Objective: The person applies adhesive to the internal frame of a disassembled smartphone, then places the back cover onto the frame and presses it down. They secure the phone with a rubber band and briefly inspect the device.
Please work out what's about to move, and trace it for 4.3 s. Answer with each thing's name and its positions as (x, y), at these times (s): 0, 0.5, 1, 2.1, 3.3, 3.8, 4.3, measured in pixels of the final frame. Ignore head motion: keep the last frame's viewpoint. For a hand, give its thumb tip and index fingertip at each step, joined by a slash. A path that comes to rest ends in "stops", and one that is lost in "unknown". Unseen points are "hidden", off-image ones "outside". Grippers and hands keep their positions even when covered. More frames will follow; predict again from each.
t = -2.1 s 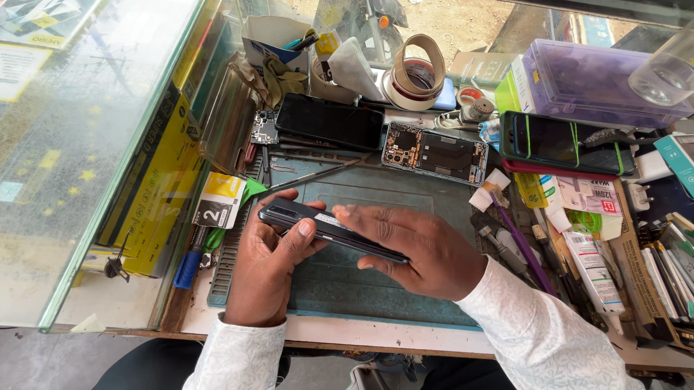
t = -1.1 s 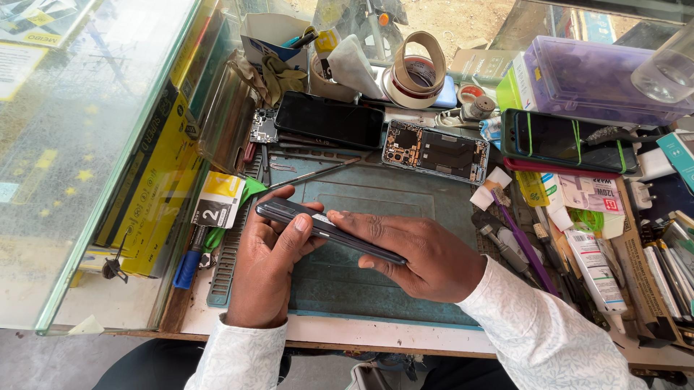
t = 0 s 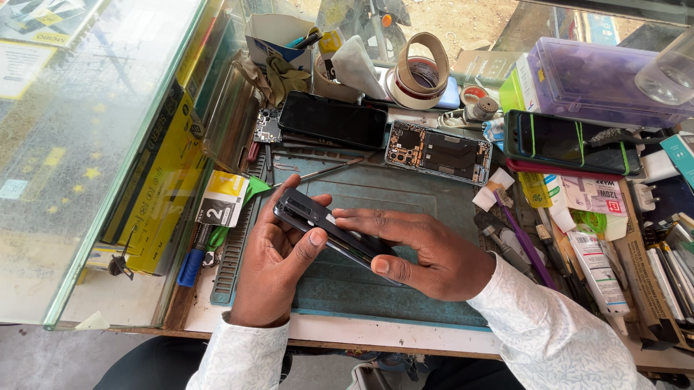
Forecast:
opened smartphone body with battery: (334, 245) (337, 238) (342, 238) (344, 249) (371, 256) (379, 261) (382, 266)
dark maroon phone back cover: (337, 230) (351, 211) (361, 203) (382, 207) (380, 208) (383, 209) (370, 221)
left hand: (323, 234)/(295, 180) (317, 236)/(301, 179) (322, 238)/(298, 176) (315, 251)/(294, 191) (366, 291)/(311, 208) (366, 299)/(315, 222) (364, 303)/(317, 227)
right hand: (375, 267)/(340, 222) (393, 229)/(360, 205) (405, 211)/(372, 200) (401, 209)/(390, 183) (406, 242)/(397, 221) (423, 240)/(413, 194) (424, 232)/(406, 202)

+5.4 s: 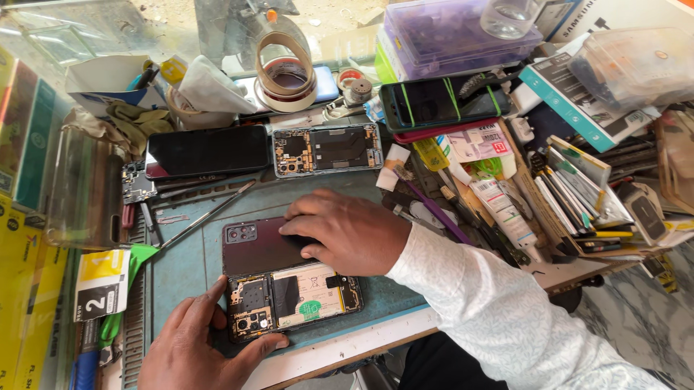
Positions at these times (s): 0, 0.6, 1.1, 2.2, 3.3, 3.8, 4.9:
opened smartphone body with battery: (294, 300) (295, 292) (298, 294) (308, 293) stops
dark maroon phone back cover: (278, 245) (287, 234) stops
T-7000 adhesive tube: (503, 213) (503, 213) (495, 217) outside (273, 329) (236, 284) (227, 286)
small white tube cap: (536, 256) hidden hidden hidden (334, 261) (286, 223) (336, 198)
left hand: (281, 348)/(220, 277) (295, 330)/(228, 265) (291, 342)/(233, 276) outside (264, 379)/(245, 348) (238, 316)/(216, 276) (233, 306)/(211, 300)
right hand: (306, 258)/(286, 232) (500, 212)/(500, 188) (520, 264)/(519, 237) outside (342, 299)/(306, 297) (286, 268)/(281, 247) (336, 208)/(326, 199)

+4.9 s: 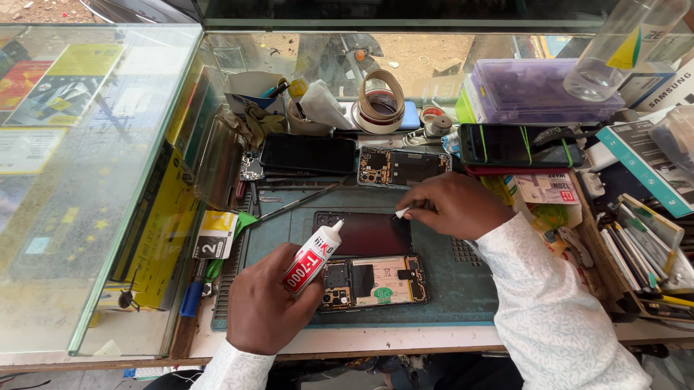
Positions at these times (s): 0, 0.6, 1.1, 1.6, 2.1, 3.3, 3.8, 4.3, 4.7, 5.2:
T-7000 adhesive tube: (310, 260) (302, 249) (332, 231) (375, 208) (361, 255) (357, 255) (356, 254) (357, 250) (357, 247) (357, 243)
left hand: (314, 276)/(299, 267) (324, 257)/(314, 254) (343, 261)/(338, 235) (281, 295)/(271, 282) (289, 302)/(269, 290) stops
right hand: (409, 217)/(401, 208) (389, 210)/(390, 204) (348, 250)/(354, 230) (392, 199)/(384, 201) (368, 240)/(360, 241) (361, 245)/(355, 242) (360, 245)/(354, 242) (361, 241)/(354, 238) (361, 239)/(354, 235) (361, 235)/(355, 231)

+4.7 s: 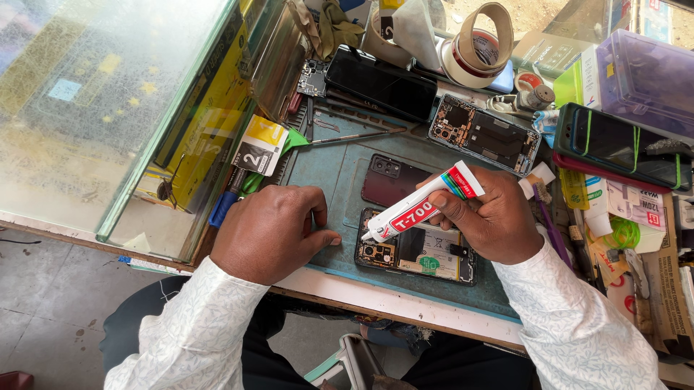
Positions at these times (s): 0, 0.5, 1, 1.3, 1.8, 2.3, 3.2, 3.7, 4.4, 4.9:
T-7000 adhesive tube: (425, 206) (426, 201) (427, 197) (428, 195) (430, 189) (429, 191) (434, 184) (436, 184) (439, 193) (445, 208)
left hand: (336, 240)/(317, 224) (336, 240)/(318, 223) (336, 241)/(317, 224) (336, 241)/(317, 224) (336, 241)/(318, 224) (336, 240)/(318, 223) (335, 242)/(321, 223) (342, 251)/(332, 221) (356, 279)/(360, 203) (355, 280)/(357, 205)
right hand: (435, 199)/(424, 191) (437, 194)/(426, 188) (439, 191)/(427, 185) (440, 189)/(429, 183) (442, 183)/(432, 178) (441, 185)/(430, 179) (446, 175)/(437, 173) (449, 178)/(440, 173) (448, 193)/(445, 189) (457, 210)/(456, 204)

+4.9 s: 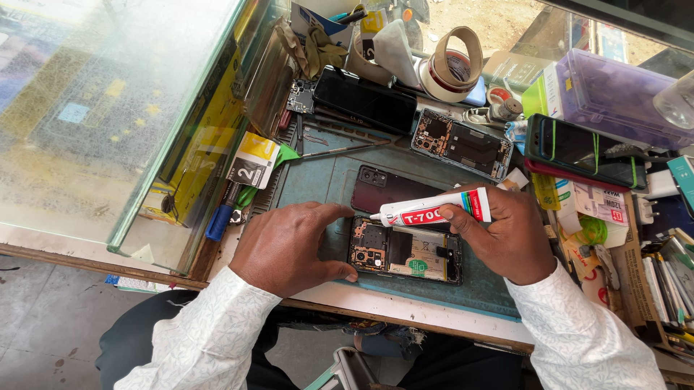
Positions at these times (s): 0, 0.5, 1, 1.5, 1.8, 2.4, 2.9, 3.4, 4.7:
T-7000 adhesive tube: (434, 210) (437, 213) (435, 212) (436, 213) (442, 215) (450, 218) (457, 219) (465, 221) (476, 228)
right hand: (445, 212)/(443, 206) (448, 215)/(447, 212) (449, 216)/(444, 209) (450, 216)/(446, 208) (456, 219)/(452, 211) (464, 221)/(460, 211) (471, 224)/(468, 220) (480, 223)/(478, 221) (492, 232)/(490, 227)

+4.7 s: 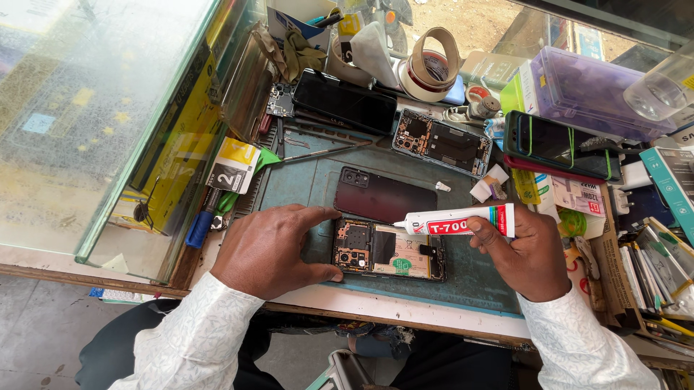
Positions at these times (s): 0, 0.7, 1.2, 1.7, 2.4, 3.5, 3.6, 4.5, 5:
T-7000 adhesive tube: (458, 222) (452, 221) (472, 222) (450, 221) (470, 222) (460, 225) (460, 225) (472, 226) (481, 228)
right hand: (473, 225)/(472, 221) (467, 225)/(463, 221) (491, 225)/(485, 223) (468, 223)/(462, 220) (487, 226)/(483, 223) (479, 227)/(472, 222) (479, 228)/(472, 223) (491, 230)/(486, 224) (498, 233)/(494, 227)

